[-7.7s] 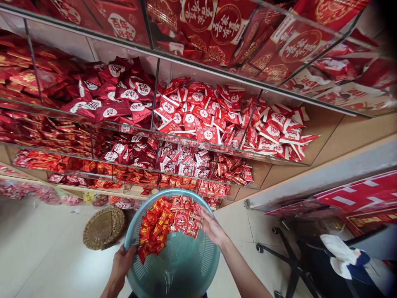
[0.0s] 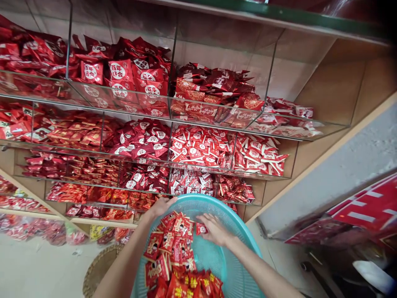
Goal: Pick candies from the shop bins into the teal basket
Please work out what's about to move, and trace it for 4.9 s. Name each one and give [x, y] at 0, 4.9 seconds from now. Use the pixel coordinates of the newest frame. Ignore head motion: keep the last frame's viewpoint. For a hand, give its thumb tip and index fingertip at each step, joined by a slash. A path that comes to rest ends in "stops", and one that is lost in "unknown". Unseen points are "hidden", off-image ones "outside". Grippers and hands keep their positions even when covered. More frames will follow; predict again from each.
right hand: [202, 234]/[195, 218] [193, 244]/[187, 210]

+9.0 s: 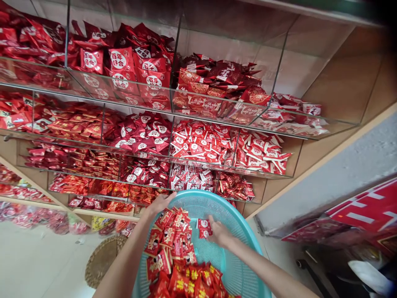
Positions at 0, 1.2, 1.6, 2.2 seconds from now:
teal plastic basket: [200, 255] [200, 252] [199, 249] [194, 240]
red candy packet with white round logo: [204, 228] [196, 216] [193, 215] [191, 215]
right hand: [210, 240]/[207, 223] [202, 220]/[197, 213] [200, 220]/[196, 212] [197, 220]/[193, 213]

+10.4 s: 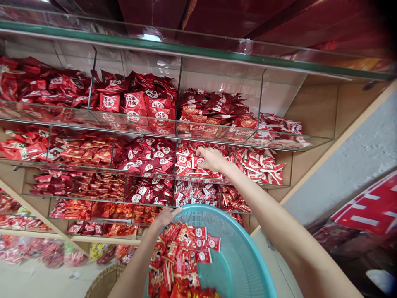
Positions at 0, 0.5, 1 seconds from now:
red candy packet with white round logo: hidden [203, 159] [214, 246]
right hand: [200, 165]/[197, 156] [202, 163]/[196, 154] [215, 252]/[207, 243]

